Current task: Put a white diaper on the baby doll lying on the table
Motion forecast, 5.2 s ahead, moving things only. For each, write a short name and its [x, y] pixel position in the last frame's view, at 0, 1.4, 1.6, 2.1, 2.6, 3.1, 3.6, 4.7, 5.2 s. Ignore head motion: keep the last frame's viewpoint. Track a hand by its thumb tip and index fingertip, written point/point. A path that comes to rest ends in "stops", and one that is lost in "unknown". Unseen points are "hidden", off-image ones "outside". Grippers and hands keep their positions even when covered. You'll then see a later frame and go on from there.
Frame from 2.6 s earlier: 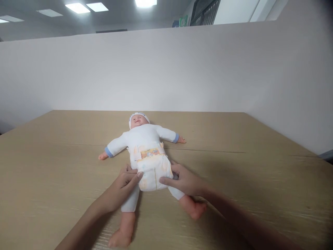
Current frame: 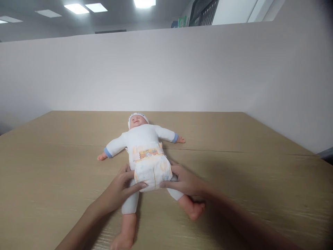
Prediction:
left hand: [147, 183]/[148, 176] [144, 184]/[146, 182] [144, 185]/[146, 179] [143, 189]/[145, 181] [144, 187]/[146, 184] [146, 184]/[145, 183] [141, 174]/[136, 187] [133, 177]/[142, 173] [132, 176]/[142, 172]
right hand: [159, 185]/[154, 174] [159, 193]/[155, 176] [159, 188]/[156, 178] [158, 186]/[156, 178] [158, 175]/[163, 182] [164, 165]/[165, 180] [165, 162]/[159, 174] [170, 174]/[159, 168] [169, 174]/[158, 168]

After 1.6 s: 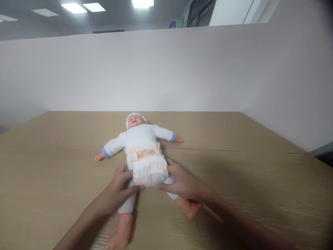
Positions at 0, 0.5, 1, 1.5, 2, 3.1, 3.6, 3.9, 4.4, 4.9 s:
left hand: [142, 184]/[144, 178] [141, 189]/[143, 181] [142, 187]/[144, 184] [144, 184]/[143, 182] [139, 173]/[134, 187] [131, 177]/[140, 173] [130, 176]/[140, 172] [131, 175]/[139, 169] [131, 170]/[139, 169] [132, 168]/[135, 177]
right hand: [156, 188]/[154, 178] [156, 186]/[154, 177] [156, 174]/[161, 181] [161, 165]/[163, 179] [163, 162]/[157, 174] [168, 173]/[157, 168] [167, 173]/[156, 168] [165, 173]/[159, 165] [162, 166]/[162, 166] [160, 164]/[163, 171]

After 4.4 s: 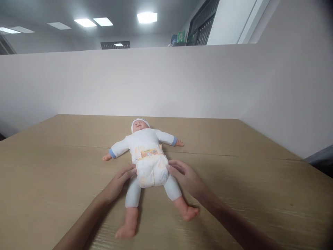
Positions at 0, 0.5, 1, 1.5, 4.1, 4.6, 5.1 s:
baby doll in white outfit: [146, 148] [146, 148] [146, 148] [146, 148] outside outside hidden
white diaper with orange print: [151, 167] [151, 168] [151, 167] outside outside outside outside
left hand: [137, 169]/[143, 169] [138, 167]/[140, 176] [136, 165]/[133, 171] [122, 152]/[119, 149] unknown
right hand: [165, 166]/[165, 167] [163, 164]/[165, 171] [165, 166]/[167, 167] [176, 151]/[178, 145] outside outside unknown

